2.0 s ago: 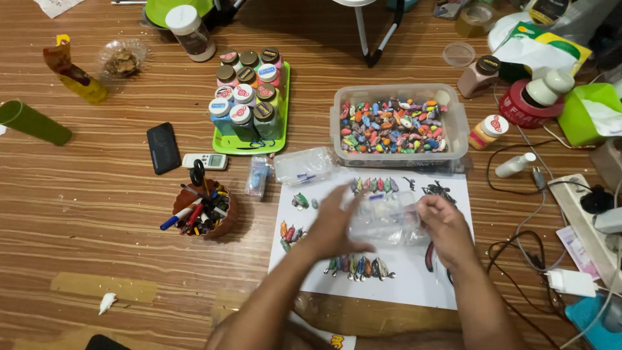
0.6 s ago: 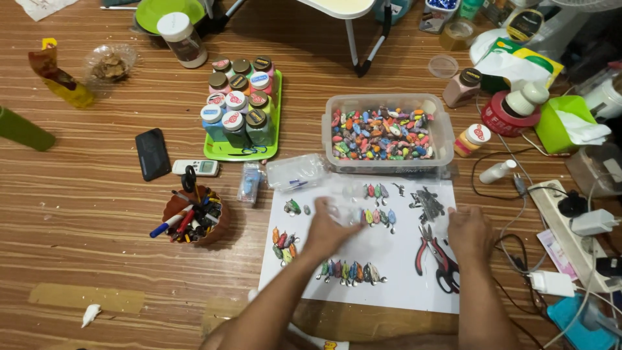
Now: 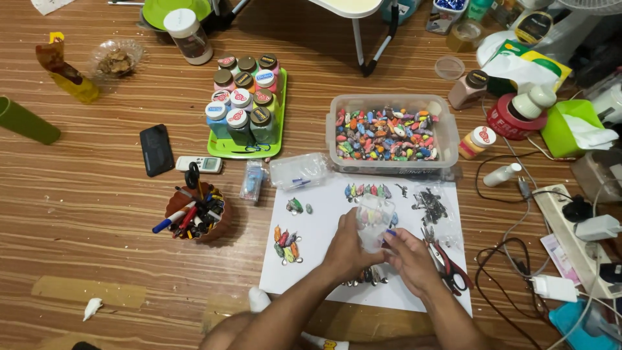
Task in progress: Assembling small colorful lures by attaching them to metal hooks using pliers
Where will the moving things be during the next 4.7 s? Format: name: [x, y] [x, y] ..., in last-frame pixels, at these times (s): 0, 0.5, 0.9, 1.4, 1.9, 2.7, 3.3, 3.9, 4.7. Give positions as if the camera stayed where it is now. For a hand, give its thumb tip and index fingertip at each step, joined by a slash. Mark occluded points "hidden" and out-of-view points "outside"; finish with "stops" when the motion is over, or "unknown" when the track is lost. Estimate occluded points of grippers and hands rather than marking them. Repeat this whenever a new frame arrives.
clear plastic compartment box with blue latch: [374, 224] [371, 207] [369, 220] [376, 223] [374, 240] [375, 231] [374, 228] [370, 215] [329, 214]
left hand: [382, 256]/[360, 208] [336, 204]/[346, 200] [348, 213]/[361, 205] [348, 216]/[368, 214] [358, 222]/[376, 221] [349, 215]/[365, 216] [340, 208]/[357, 216] [334, 191]/[352, 204] [305, 189]/[315, 198]
right hand: [388, 238]/[382, 235] [384, 241]/[397, 227] [371, 247]/[369, 237] [375, 249]/[364, 236] [388, 234]/[380, 225] [404, 242]/[406, 225] [405, 233]/[407, 220] [406, 223]/[403, 225] [418, 219]/[419, 209]

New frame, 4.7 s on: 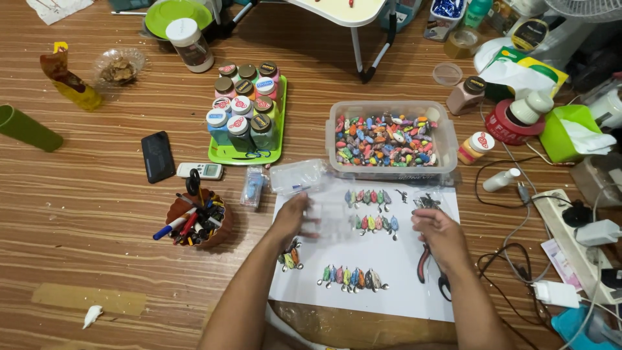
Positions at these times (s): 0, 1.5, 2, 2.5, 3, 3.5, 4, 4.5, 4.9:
clear plastic compartment box with blue latch: [328, 218] [327, 237] stops
clear plastic compartment box with blue latch: [298, 176] [298, 176] [298, 176] [298, 176] [298, 176] [303, 177] [329, 199] [364, 278] [374, 261]
clear plastic wrapper: [301, 176] [301, 176] [301, 176] [301, 176] [301, 176] [307, 177] [335, 198] [375, 278] [388, 261]
left hand: [305, 193]/[314, 201] [278, 220]/[278, 216] [291, 227]/[290, 220] [288, 210]/[283, 202] [297, 204]/[288, 178] [292, 199]/[288, 176] [313, 190]/[305, 183] [358, 304]/[343, 251] [350, 277]/[357, 234]
right hand: [416, 223]/[418, 213] [403, 237]/[400, 224] [400, 241]/[397, 229] [395, 251]/[392, 240] [390, 253]/[387, 242] [386, 253]/[382, 243] [394, 242]/[387, 237] [407, 264]/[401, 259] [429, 249]/[420, 247]

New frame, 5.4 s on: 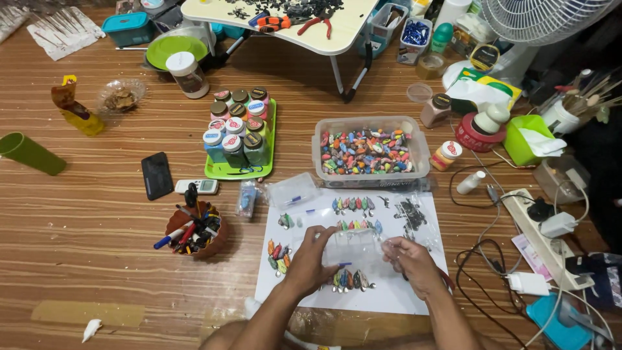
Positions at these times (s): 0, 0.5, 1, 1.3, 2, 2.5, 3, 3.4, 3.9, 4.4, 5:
clear plastic compartment box with blue latch: [354, 250] [353, 251] [356, 249] [355, 250] [347, 240] [336, 229] [326, 226] [331, 224] [345, 241] [348, 234] [339, 248]
clear plastic wrapper: [363, 250] [363, 250] [368, 249] [367, 249] [381, 238] [387, 231] [419, 222] [424, 229] [412, 216] stops
left hand: [336, 269]/[337, 229] [334, 273]/[341, 232] [339, 270]/[342, 228] [336, 271]/[344, 231] [346, 267]/[320, 219] [318, 222]/[321, 220] [328, 230]/[312, 212] [330, 237]/[322, 215] [353, 278]/[338, 228] [336, 247]/[334, 235] [325, 239]/[332, 243]
right hand: [386, 249]/[382, 247] [383, 248]/[378, 245] [385, 250]/[384, 242] [384, 247]/[382, 245] [411, 232]/[408, 229] [413, 228]/[411, 220] [425, 236]/[437, 234] [417, 248]/[435, 244] [360, 257]/[357, 255] [354, 260]/[361, 244] [347, 269]/[345, 260]

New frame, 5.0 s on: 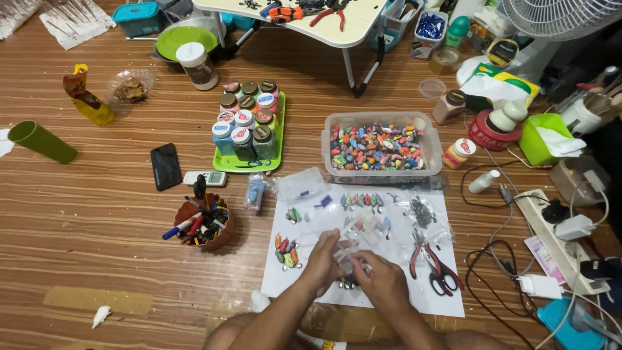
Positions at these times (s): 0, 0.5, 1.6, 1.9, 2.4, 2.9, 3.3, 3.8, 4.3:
clear plastic compartment box with blue latch: [313, 226] [313, 226] [313, 226] [313, 226] [313, 226] [313, 226] [307, 242] stops
clear plastic compartment box with blue latch: [348, 243] [350, 245] [360, 254] [360, 248] [355, 247] [369, 232] [336, 224] [320, 215] [321, 217]
left hand: [334, 233]/[340, 238] [333, 229]/[348, 235] [341, 235]/[353, 244] [332, 232]/[347, 240] [326, 228]/[340, 238] [332, 244]/[331, 238] [346, 272]/[331, 252] [352, 274]/[332, 252] [353, 275]/[333, 253]
right hand: [355, 264]/[354, 255] [371, 269]/[354, 251] [384, 252]/[373, 241] [384, 255]/[388, 243] [383, 252]/[372, 245] [397, 234]/[402, 229] [360, 227]/[366, 223] [345, 221]/[350, 212] [345, 224]/[348, 212]

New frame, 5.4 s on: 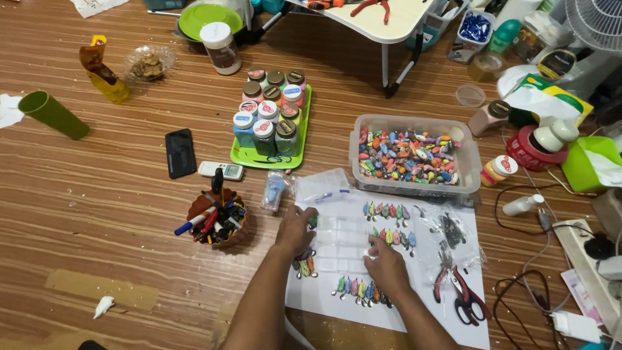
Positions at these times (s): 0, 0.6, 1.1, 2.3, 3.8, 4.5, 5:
clear plastic compartment box with blue latch: [341, 258] [343, 256] [342, 256] [341, 257] [338, 253] [336, 246] [335, 244]
clear plastic compartment box in wrapping: [321, 186] [321, 186] [321, 186] [321, 186] [327, 176] [316, 169] [313, 173]
clear plastic wrapper: [468, 257] [468, 257] [468, 257] [459, 258] [497, 266] stops
clear plastic wrapper: [449, 231] [449, 231] [449, 231] [452, 239] [495, 249] stops
left hand: [309, 235]/[316, 214] [315, 233]/[320, 216] [309, 226]/[310, 219] [311, 229]/[310, 213] [307, 185]/[316, 164] [312, 200]/[316, 185] [304, 226]/[304, 210]
right hand: [367, 261]/[371, 239] [371, 263]/[372, 241] [369, 263]/[372, 242] [464, 246]/[463, 248] [355, 267]/[356, 239] [353, 259]/[354, 234] [356, 257]/[359, 256]

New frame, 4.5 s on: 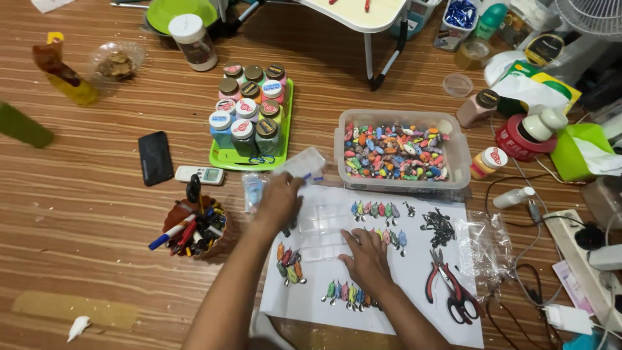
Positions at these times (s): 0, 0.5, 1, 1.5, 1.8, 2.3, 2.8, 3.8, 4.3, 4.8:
left hand: [298, 198]/[301, 183] [291, 225]/[291, 209] [314, 226]/[310, 198] [321, 236]/[322, 216] [322, 238]/[318, 207] [323, 239]/[319, 212] [328, 256]/[326, 231] [359, 303]/[347, 268] [357, 310]/[347, 278] [368, 304]/[355, 269]
right hand: [342, 258]/[343, 232] [346, 255]/[349, 254] [344, 259]/[342, 240] [346, 262]/[342, 245] [346, 261]/[341, 247] [356, 259]/[353, 243] [397, 270]/[397, 257] [401, 296]/[407, 283] [403, 298]/[407, 286] [407, 295]/[411, 285]

